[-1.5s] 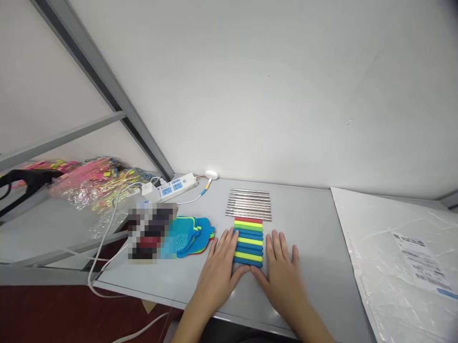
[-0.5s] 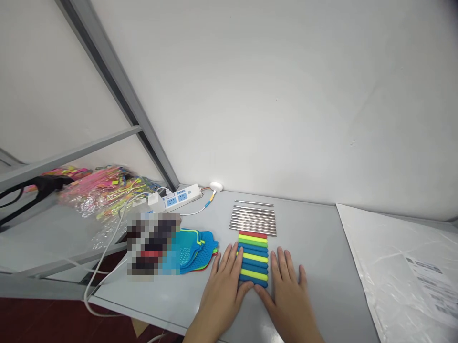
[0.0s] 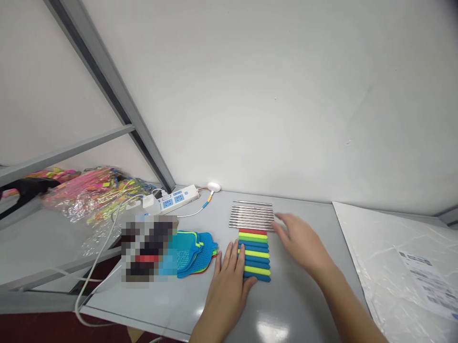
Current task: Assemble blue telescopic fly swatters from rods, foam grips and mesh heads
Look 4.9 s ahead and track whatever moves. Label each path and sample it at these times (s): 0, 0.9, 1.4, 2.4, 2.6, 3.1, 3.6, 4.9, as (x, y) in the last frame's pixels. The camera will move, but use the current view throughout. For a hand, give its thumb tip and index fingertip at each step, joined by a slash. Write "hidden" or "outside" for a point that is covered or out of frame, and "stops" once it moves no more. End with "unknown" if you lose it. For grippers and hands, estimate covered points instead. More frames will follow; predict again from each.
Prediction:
blue foam grip: (256, 277) (256, 277) (256, 277) (256, 277) (256, 277) (261, 298) (219, 289) (240, 287)
left hand: (252, 275)/(246, 246) (255, 280)/(248, 248) (254, 279)/(247, 248) (255, 289)/(249, 271) (254, 289)/(249, 276) (253, 309)/(253, 300) (206, 275)/(214, 282) (246, 281)/(241, 306)
right hand: (274, 224)/(272, 215) (246, 211)/(246, 204) (261, 211)/(259, 209) (288, 292)/(293, 262) (288, 295)/(294, 265) (285, 254)/(284, 247) (234, 203)/(235, 197) unknown

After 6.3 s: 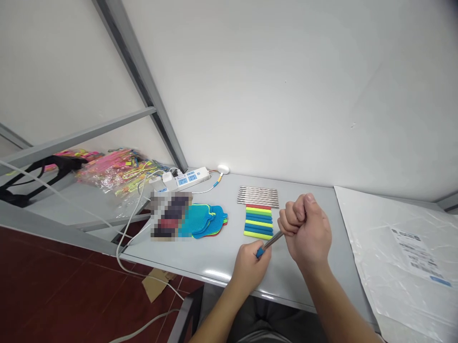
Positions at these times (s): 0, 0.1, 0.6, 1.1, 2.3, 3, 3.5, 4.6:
blue foam grip: (260, 253) (260, 253) (296, 244) (317, 226) hidden hidden hidden (303, 237)
metal telescopic rod: (276, 238) (277, 239) (319, 230) (328, 218) hidden (319, 215) hidden (293, 219)
left hand: (268, 248)/(258, 260) (268, 249)/(258, 259) (308, 238)/(297, 250) (328, 224)/(330, 230) (319, 229)/(319, 234) (320, 229)/(318, 235) (320, 235)/(321, 234) (184, 235)/(189, 228)
right hand: (308, 194)/(302, 220) (309, 195)/(303, 223) (370, 184)/(361, 214) (349, 187)/(342, 209) (312, 203)/(315, 219) (311, 204)/(314, 221) unknown

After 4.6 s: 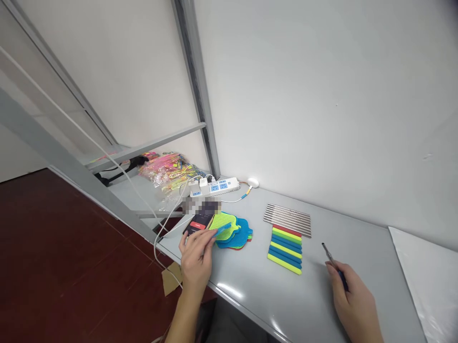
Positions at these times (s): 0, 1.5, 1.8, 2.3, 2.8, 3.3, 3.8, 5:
blue foam grip: (343, 280) hidden outside outside outside hidden hidden hidden
metal telescopic rod: (328, 253) (364, 296) (431, 342) outside outside hidden outside outside
blue mesh swatter head: (218, 230) (354, 303) (349, 290) (324, 316) outside outside (297, 324) (296, 337)
left hand: (213, 240)/(218, 234) (361, 273)/(364, 288) (392, 337)/(394, 339) outside outside outside outside outside
right hand: (330, 268)/(327, 266) (371, 312)/(355, 295) outside outside outside outside outside outside

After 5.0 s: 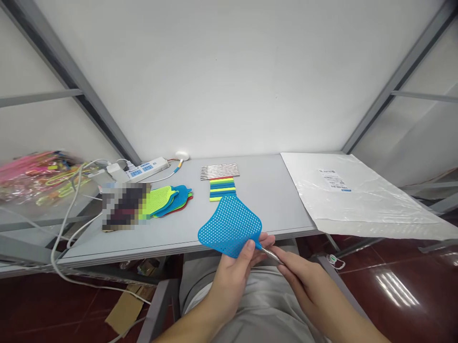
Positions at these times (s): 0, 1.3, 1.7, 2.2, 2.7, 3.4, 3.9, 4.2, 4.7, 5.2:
blue foam grip: hidden (288, 262) (288, 269) (277, 274) (301, 267) (365, 278) (376, 281) (395, 280) (366, 249) (348, 238)
metal telescopic rod: (272, 255) (254, 244) (254, 250) (256, 255) (239, 244) (250, 243) (239, 244) (239, 241) (218, 195) (211, 216)
blue mesh swatter head: (230, 227) (205, 223) (203, 222) (204, 217) (131, 208) (149, 212) (106, 208) (96, 206) (58, 132) (1, 181)
left hand: (251, 241)/(262, 234) (236, 234)/(247, 235) (235, 239)/(247, 241) (232, 235)/(242, 238) (167, 215)/(177, 217) (218, 233)/(229, 233) (184, 228)/(193, 228) (172, 220)/(181, 222) (228, 198)/(249, 201) (197, 208)/(209, 213)
right hand: (283, 271)/(266, 246) (285, 267)/(276, 264) (287, 261)/(287, 286) (274, 262)/(280, 286) (299, 265)/(312, 284) (293, 257)/(292, 266) (296, 261)/(305, 275) (308, 261)/(316, 272) (286, 226)/(289, 234) (284, 231)/(290, 238)

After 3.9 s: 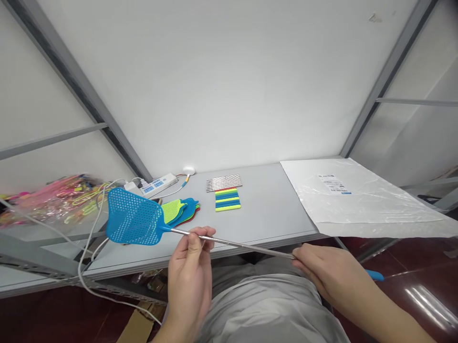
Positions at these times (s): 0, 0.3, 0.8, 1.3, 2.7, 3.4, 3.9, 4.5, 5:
blue foam grip: (369, 274) (384, 272) (354, 243) (341, 237) hidden (330, 228) (313, 235) (330, 230) (336, 230)
metal telescopic rod: (243, 246) (243, 243) (223, 204) (218, 223) (191, 217) (204, 218) (217, 224) (229, 221) (241, 224)
blue mesh swatter head: (135, 218) (129, 217) (108, 163) (71, 201) hidden (87, 204) (109, 207) (113, 206) (123, 212)
left hand: (195, 233)/(202, 233) (185, 226)/(193, 229) (231, 205)/(248, 207) (205, 215)/(216, 220) (213, 213)/(219, 218) (216, 214)/(221, 215) (260, 223)/(265, 225) (208, 214)/(214, 223) (204, 214)/(205, 233)
right hand: (297, 261)/(306, 274) (307, 260)/(316, 270) (284, 228)/(288, 236) (284, 234)/(291, 240) (313, 233)/(318, 237) (324, 230)/(325, 230) (307, 237)/(311, 239) (324, 235)/(325, 233) (332, 235)/(331, 233)

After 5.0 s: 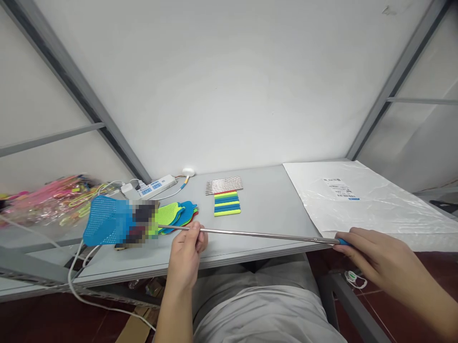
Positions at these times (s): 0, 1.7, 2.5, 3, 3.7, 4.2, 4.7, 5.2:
blue foam grip: (345, 242) hidden (298, 264) (293, 267) (288, 256) (280, 225) (276, 206) (276, 207)
metal telescopic rod: (240, 233) (275, 246) (272, 250) (277, 250) (273, 242) (276, 194) (270, 188) (270, 191)
blue mesh swatter head: (109, 221) (204, 232) (228, 227) (242, 215) (240, 210) (266, 182) (266, 176) (265, 177)
left hand: (200, 222)/(201, 242) (214, 233)/(225, 223) (246, 234)/(256, 228) (241, 227)/(245, 222) (244, 225)/(244, 217) (220, 225)/(212, 210) (222, 229)/(223, 213) (219, 227)/(224, 216)
right hand: (340, 248)/(339, 245) (315, 258)/(315, 261) (287, 263)/(281, 266) (291, 260)/(287, 278) (285, 258)/(281, 269) (283, 201)/(278, 191) (275, 208)/(275, 198) (277, 212)/(275, 203)

